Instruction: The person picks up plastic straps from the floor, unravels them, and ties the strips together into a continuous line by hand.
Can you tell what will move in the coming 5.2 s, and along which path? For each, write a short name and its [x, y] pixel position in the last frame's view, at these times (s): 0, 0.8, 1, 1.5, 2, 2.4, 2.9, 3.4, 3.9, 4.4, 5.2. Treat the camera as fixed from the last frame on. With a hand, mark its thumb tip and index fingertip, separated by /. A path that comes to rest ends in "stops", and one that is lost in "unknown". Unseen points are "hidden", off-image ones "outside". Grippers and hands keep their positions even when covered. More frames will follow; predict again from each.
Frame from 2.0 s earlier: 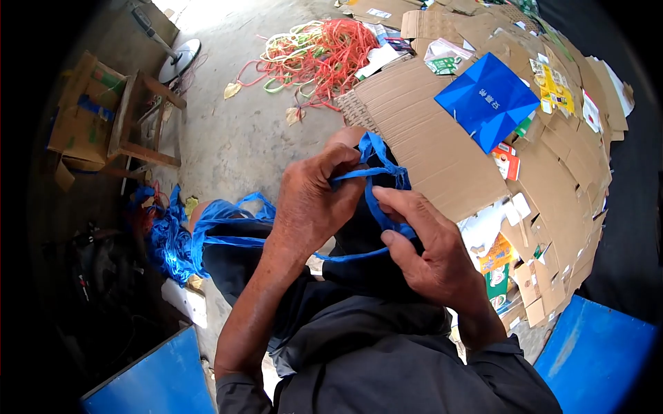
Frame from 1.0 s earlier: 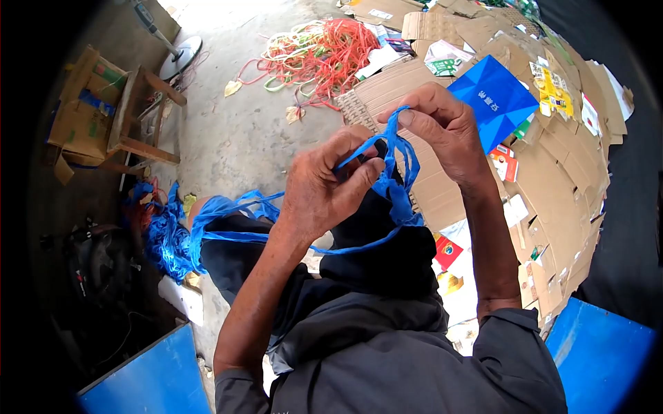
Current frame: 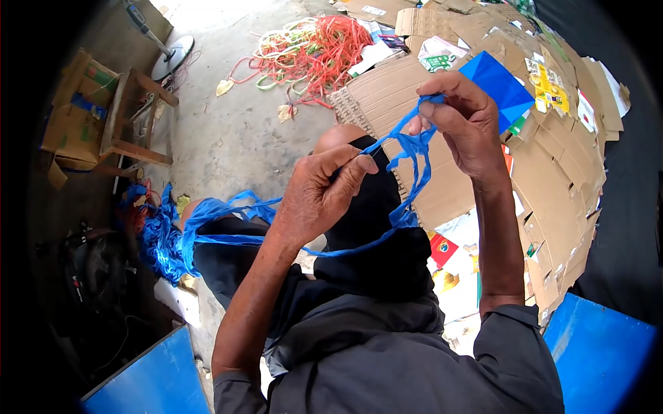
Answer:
long tangled blue plastic strap: [410, 145] [405, 153] [404, 157] [375, 163] [367, 156] [363, 150] [370, 157] [369, 156] [363, 158] [374, 148] [379, 161]
left hand: [367, 162]/[368, 175] [356, 151]/[366, 168] [354, 152]/[363, 168] [355, 147]/[368, 158] [349, 161]/[357, 155] [353, 150]/[359, 153] [337, 145]/[345, 131] [352, 149]/[360, 132] [346, 146]/[356, 132] [353, 149]/[369, 142] [332, 144]/[355, 149]
right hand: [428, 108]/[422, 91] [447, 143]/[421, 99] [470, 154]/[440, 102] [388, 203]/[386, 179] [354, 213]/[344, 197] [383, 153]/[375, 132] [384, 157]/[366, 140] [375, 149]/[349, 144] [368, 144]/[359, 144] [379, 124]/[376, 111] [448, 109]/[445, 99]

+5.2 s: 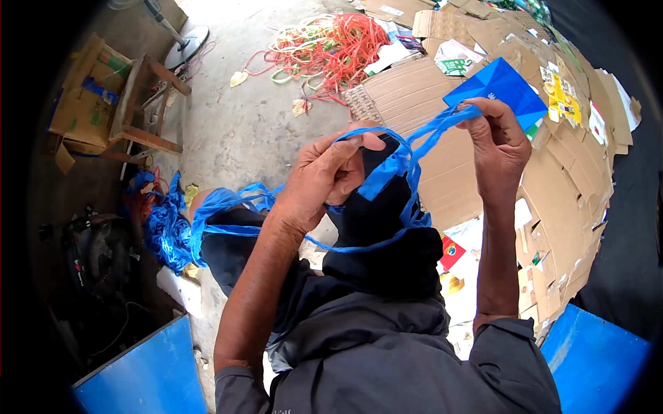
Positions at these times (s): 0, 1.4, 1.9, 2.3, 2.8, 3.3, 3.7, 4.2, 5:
long tangled blue plastic strap: [402, 159] [415, 199] [430, 202] [407, 198] [404, 189] [397, 194] [404, 192] [404, 186] [433, 186]
left hand: [356, 139]/[379, 146] [362, 84]/[375, 126] [386, 77]/[386, 119] [345, 60]/[379, 80] [294, 57]/[326, 57] [269, 51]/[300, 39] [320, 76]/[330, 69] [381, 132]/[408, 119] [407, 155]/[415, 152]
right hand: [472, 113]/[468, 102] [471, 191]/[460, 170] [399, 231]/[393, 223] [404, 251]/[407, 247] [412, 268]/[413, 261] [402, 289]/[402, 276] [408, 222]/[418, 206] [412, 207]/[416, 206] [454, 212]/[453, 214]

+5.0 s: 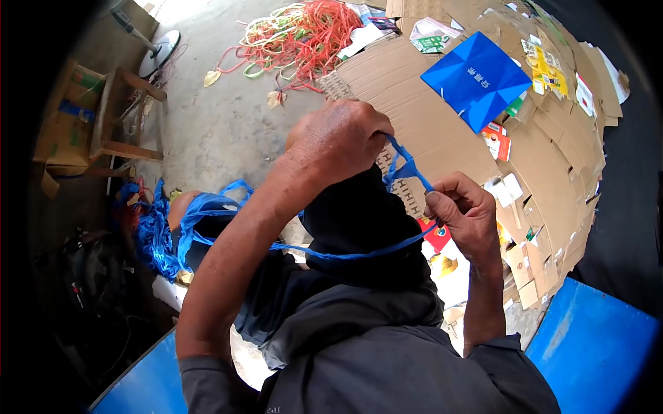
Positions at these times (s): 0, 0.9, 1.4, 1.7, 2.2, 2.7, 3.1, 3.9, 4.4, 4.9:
long tangled blue plastic strap: [407, 168] [395, 180] [376, 160] [375, 164] [345, 115] [278, 250] [207, 239] [198, 242] stops
left hand: [375, 137]/[384, 133] [289, 39]/[291, 34] [294, 29]/[292, 24] [291, 30]/[289, 24] [285, 22]/[287, 18] [258, 122]/[266, 95] [198, 254]/[184, 230] [190, 259]/[184, 253] [193, 251]/[193, 242] [184, 249]/[193, 244]
right hand: [431, 195]/[431, 197] [447, 259]/[449, 259] [408, 198]/[409, 179] [384, 192]/[384, 193] [418, 243]/[420, 249] [427, 219]/[429, 219] [318, 221]/[305, 206] [214, 238]/[214, 234] [209, 250]/[218, 253] [215, 250]/[220, 260]

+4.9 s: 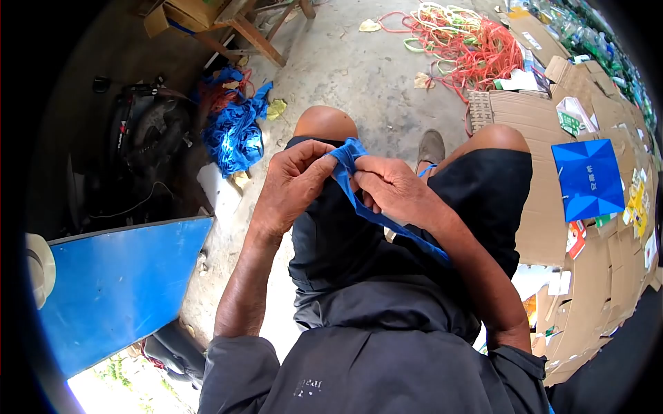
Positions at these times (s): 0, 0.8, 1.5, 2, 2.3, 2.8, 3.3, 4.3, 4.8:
long tangled blue plastic strap: [347, 158] [361, 162] [375, 168] [384, 163] [403, 153] [450, 112] [477, 108] [482, 130] [465, 106]
left hand: [333, 155]/[341, 156] [345, 164]/[361, 154] [362, 170]/[366, 150] [366, 150]/[384, 152] [383, 147]/[387, 170] [339, 93]/[339, 106] [265, 39]/[268, 51] [242, 9]/[247, 13] [260, 4]/[260, 3]
right hand: [358, 178]/[355, 190] [368, 175]/[360, 181] [383, 151]/[364, 176] [394, 147]/[373, 155] [417, 135]/[396, 145] [508, 86]/[483, 85] [571, 85]/[545, 72] [583, 109]/[566, 97] [538, 72]/[520, 70]

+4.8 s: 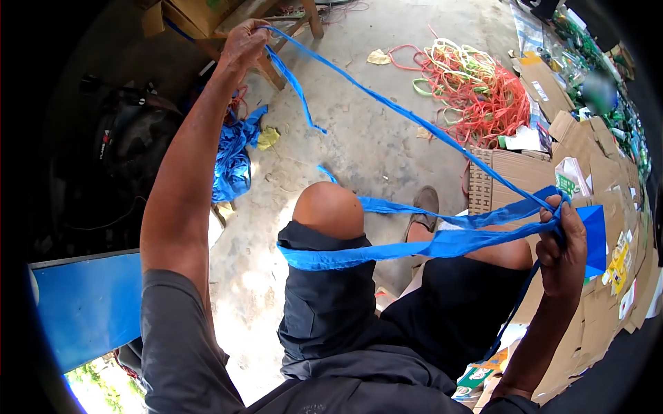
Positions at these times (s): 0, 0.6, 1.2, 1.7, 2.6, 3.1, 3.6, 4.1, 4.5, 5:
long tangled blue plastic strap: [487, 233] [453, 201] [419, 178] [392, 146] [313, 157] [339, 151] [357, 155] [382, 141] [445, 109] [444, 143]
left hand: [268, 29]/[269, 26] [353, 120]/[354, 130] [396, 196]/[400, 199] [244, 227]/[254, 243] [168, 269]/[170, 286] [169, 277]/[170, 293] [202, 270]/[203, 279] [209, 256]/[212, 266] [213, 257]/[215, 270] [223, 246]/[222, 261]
right hand: [570, 206]/[553, 198] [481, 165]/[463, 169] [457, 141]/[433, 143] [458, 104]/[439, 108] [403, 96]/[385, 98] [388, 117]/[378, 124] [381, 131]/[373, 135] [432, 88]/[419, 96] [499, 59]/[483, 67] [469, 120]/[458, 129]

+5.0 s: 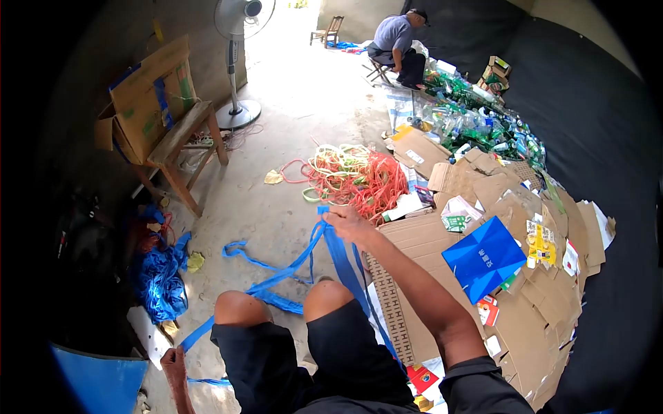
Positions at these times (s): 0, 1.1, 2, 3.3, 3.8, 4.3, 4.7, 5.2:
long tangled blue plastic strap: [316, 236] [304, 267] [299, 268] [298, 289] [272, 270] [245, 263] [252, 275] [246, 269]
left hand: [179, 346]/[181, 359] [190, 371]/[192, 377] [197, 377]/[199, 380] [236, 269]/[236, 265] [173, 219]/[172, 219] [192, 258]/[185, 265] [192, 261]/[191, 264] [175, 230]/[175, 233]
right hand: [325, 215]/[320, 223] [309, 251]/[304, 255] [305, 251]/[302, 256] [306, 266]/[305, 273] [270, 250]/[271, 259] [250, 247]/[251, 254] [255, 251]/[256, 258] [252, 254]/[253, 261]

